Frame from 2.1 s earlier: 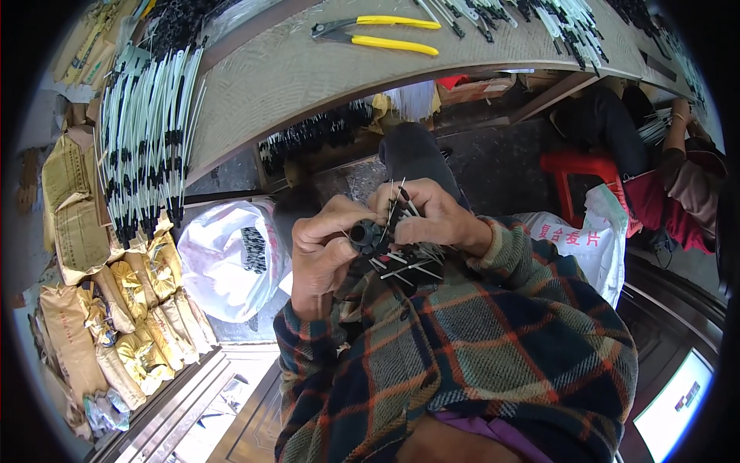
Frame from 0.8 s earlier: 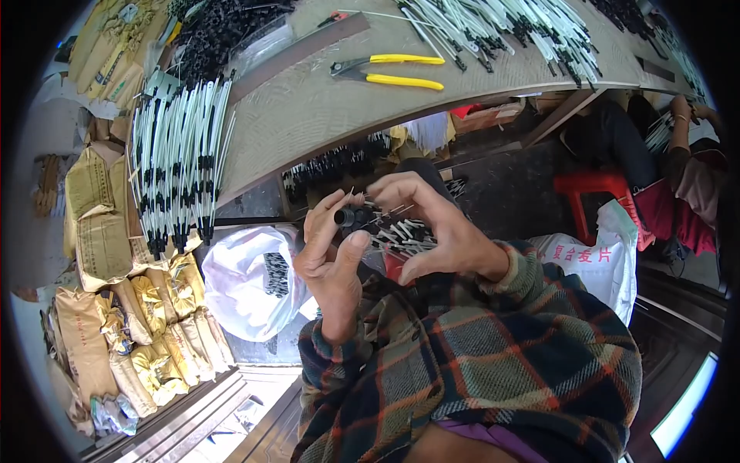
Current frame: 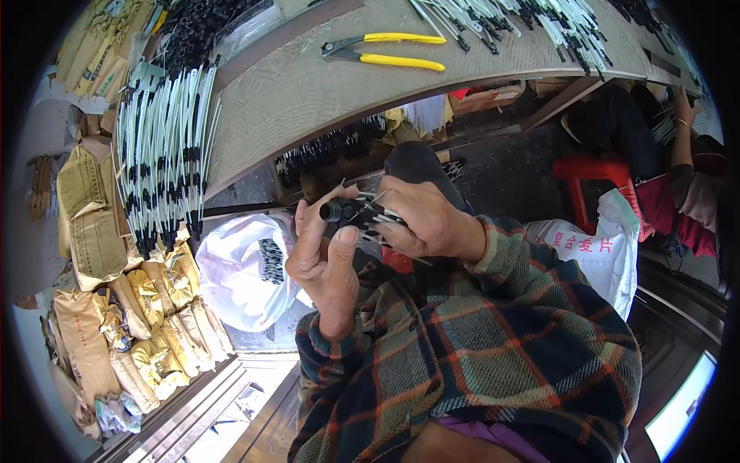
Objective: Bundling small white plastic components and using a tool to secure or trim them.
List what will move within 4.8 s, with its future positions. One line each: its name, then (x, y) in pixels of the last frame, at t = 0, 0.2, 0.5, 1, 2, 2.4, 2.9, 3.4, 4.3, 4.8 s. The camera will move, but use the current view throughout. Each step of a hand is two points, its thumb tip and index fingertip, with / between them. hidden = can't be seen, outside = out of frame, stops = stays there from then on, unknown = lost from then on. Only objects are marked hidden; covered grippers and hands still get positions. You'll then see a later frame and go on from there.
bundle of white umbrella ribs with black hub: (364, 218) (364, 215) (371, 224) (365, 229) (355, 234) (351, 238) (357, 247) (379, 251) (332, 293) (294, 334)
yellow-handled cutting pliers: (379, 50) (379, 50) (379, 50) (379, 50) (379, 50) (379, 50) (379, 50) (379, 50) (379, 39) (357, 253)
left hand: (352, 225)/(339, 194) (351, 224)/(343, 194) (357, 229)/(342, 200) (362, 235)/(346, 204) (358, 238)/(338, 210) (329, 253)/(334, 214) (343, 253)/(341, 220) (390, 242)/(369, 230) (343, 272)/(323, 274) (313, 318)/(289, 318)
right hand: (378, 229)/(388, 212) (382, 228)/(384, 212) (381, 231)/(373, 207) (375, 253)/(366, 204) (382, 237)/(369, 215) (374, 240)/(369, 229) (382, 242)/(378, 231) (410, 249)/(407, 237) (378, 55)/(393, 36) (363, 218)/(332, 225)

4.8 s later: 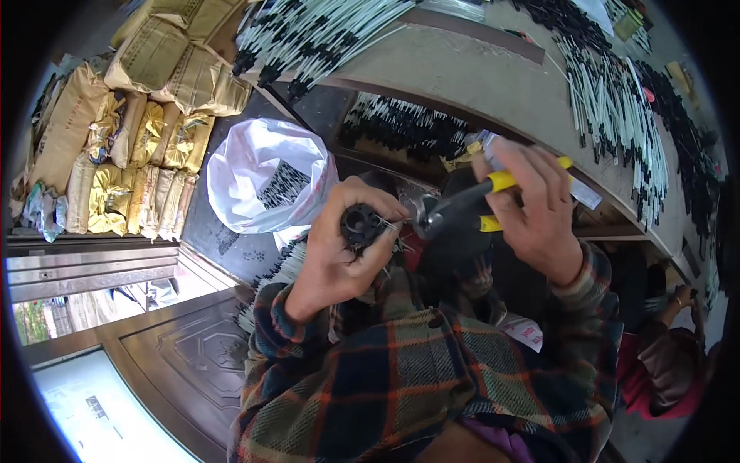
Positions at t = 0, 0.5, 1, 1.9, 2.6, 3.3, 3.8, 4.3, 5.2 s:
bundle of white umbrella ribs with black hub: (370, 229) (370, 223) (363, 228) (402, 224) (401, 211) (408, 213) (389, 205) (393, 221) (371, 232)
yellow-handled cutting pliers: (480, 203) (463, 198) (440, 215) (467, 256) (462, 231) (472, 238) (436, 254) (441, 183) (459, 219)
left hand: (396, 228)/(388, 208) (383, 228)/(377, 205) (379, 234)/(372, 199) (419, 270)/(442, 215) (427, 256)/(433, 199) (432, 255)/(436, 199) (368, 268)/(427, 187) (382, 223)/(335, 156) (400, 238)/(397, 221)
right hand: (493, 185)/(488, 169) (452, 173)/(459, 163) (454, 231)/(464, 204) (500, 276)/(463, 254) (489, 252)/(480, 221) (489, 264)/(483, 246) (464, 274)/(465, 307) (405, 221)/(405, 210) (469, 192)/(475, 195)

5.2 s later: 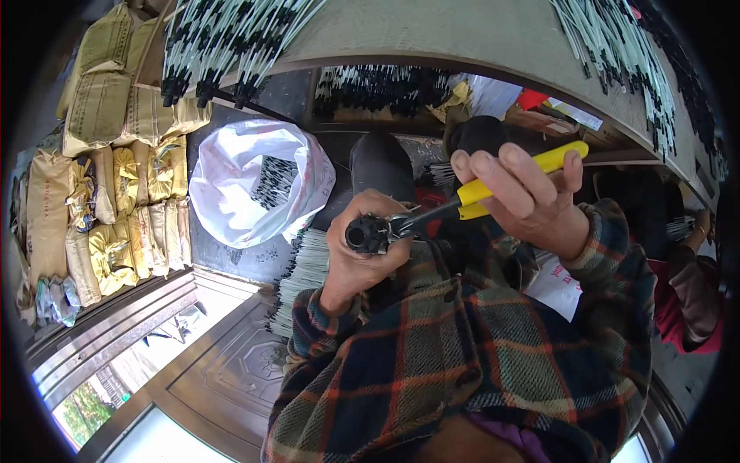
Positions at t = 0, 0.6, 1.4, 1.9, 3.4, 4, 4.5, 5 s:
bundle of white umbrella ribs with black hub: (371, 235) (388, 253) (379, 237) (381, 236) (372, 226) (409, 223) (300, 201) (385, 229)
yellow-handled cutting pliers: (468, 200) (469, 248) (461, 238) (463, 213) (433, 231) (496, 206) (473, 31) (478, 31)
left hand: (406, 232)/(397, 216) (420, 287)/(415, 219) (422, 280)/(419, 213) (428, 268)/(411, 207) (406, 241)/(388, 202) (429, 257)/(428, 200) (175, 224)/(194, 174) (325, 192)/(339, 181)
right hand: (472, 163)/(482, 171) (509, 262)/(491, 249) (509, 266)/(484, 220) (508, 213)/(488, 181) (449, 243)/(451, 223) (536, 226)/(533, 195) (484, 53)/(499, 27) (376, 219)/(359, 181)

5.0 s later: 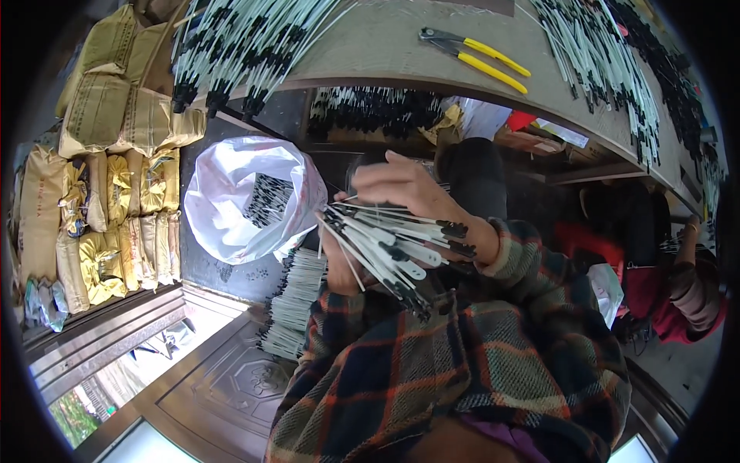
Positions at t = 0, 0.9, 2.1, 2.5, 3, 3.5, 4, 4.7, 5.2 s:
bundle of white umbrella ribs with black hub: (387, 245) (393, 228) (405, 286) (392, 229) (366, 253) (373, 231) (371, 228) (402, 243) (405, 284)
black plastic tubular runner: hidden hidden hidden hidden hidden hidden outside (411, 81) (410, 274)
left hand: (325, 209)/(340, 199) (368, 228)/(366, 210) (406, 311)/(388, 293) (399, 250)/(391, 230) (354, 257)/(372, 242) (356, 225)/(371, 210) (364, 243)/(375, 222) (395, 257)/(399, 238) (407, 300)/(405, 268)
right hand: (385, 234)/(370, 198) (404, 209)/(393, 153) (415, 296)/(414, 269) (407, 238)/(406, 199) outside outside outside (421, 120)/(379, 35) (471, 233)/(394, 214)

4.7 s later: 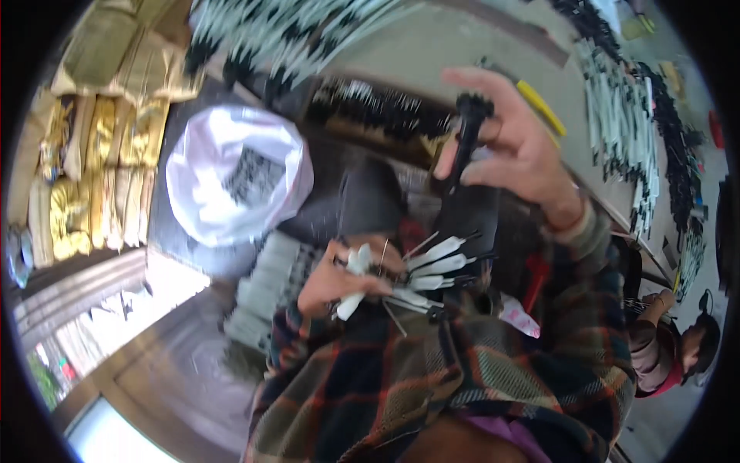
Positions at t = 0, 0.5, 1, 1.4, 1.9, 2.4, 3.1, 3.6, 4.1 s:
bundle of white umbrella ribs with black hub: (399, 278) (397, 320) (414, 317) (409, 312) (400, 320) (396, 322) (402, 328) (391, 341) (389, 344)
black plastic tubular runner: (466, 137) (404, 311) (412, 307) (409, 300) (400, 311) (398, 311) (406, 315) (396, 327) (393, 334)
left hand: (390, 290)/(397, 272) (397, 334)/(400, 305) (401, 319)/(396, 297) (399, 318)/(390, 298) (389, 322)/(378, 303) (388, 324)/(385, 297) (358, 336)/(384, 297) (369, 353)/(375, 327) (380, 341)/(372, 323)
right hand: (465, 182)/(444, 71) (482, 298)/(405, 259) (426, 319)/(414, 286) (422, 300)/(409, 291) (423, 312)/(406, 302) (408, 325)/(404, 297) (412, 329)/(409, 302) (400, 351)/(399, 319) (401, 349)/(398, 326)

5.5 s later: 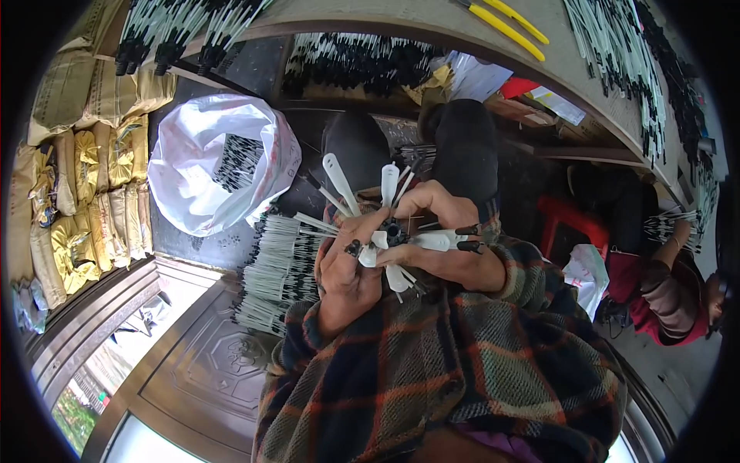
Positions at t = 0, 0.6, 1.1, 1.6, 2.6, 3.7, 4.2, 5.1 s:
bundle of white umbrella ribs with black hub: (387, 235) (370, 271) (380, 274) (371, 227) (373, 246) (378, 255) (378, 270) (372, 257)
yellow-handled cutting pliers: (497, 20) (497, 20) (497, 20) (497, 20) (458, 206) (442, 228) (453, 267) (432, 231)
black plastic tubular runner: (393, 231) (371, 268) (380, 277) (370, 226) (370, 245) (377, 254) (377, 269) (370, 257)
left hand: (389, 246)/(381, 213) (392, 290)/(381, 245) (405, 286)/(391, 254) (390, 224)/(381, 216) (393, 245)/(396, 217) (414, 272)/(404, 220) (406, 305)/(414, 240) (412, 275)/(392, 226)
right hand: (388, 256)/(402, 213) (398, 265)/(389, 255) (392, 266)/(398, 255) (471, 70)/(477, 62) (466, 174)/(438, 167) (471, 214)/(448, 192) (493, 289)/(464, 269) (468, 240)/(450, 217)

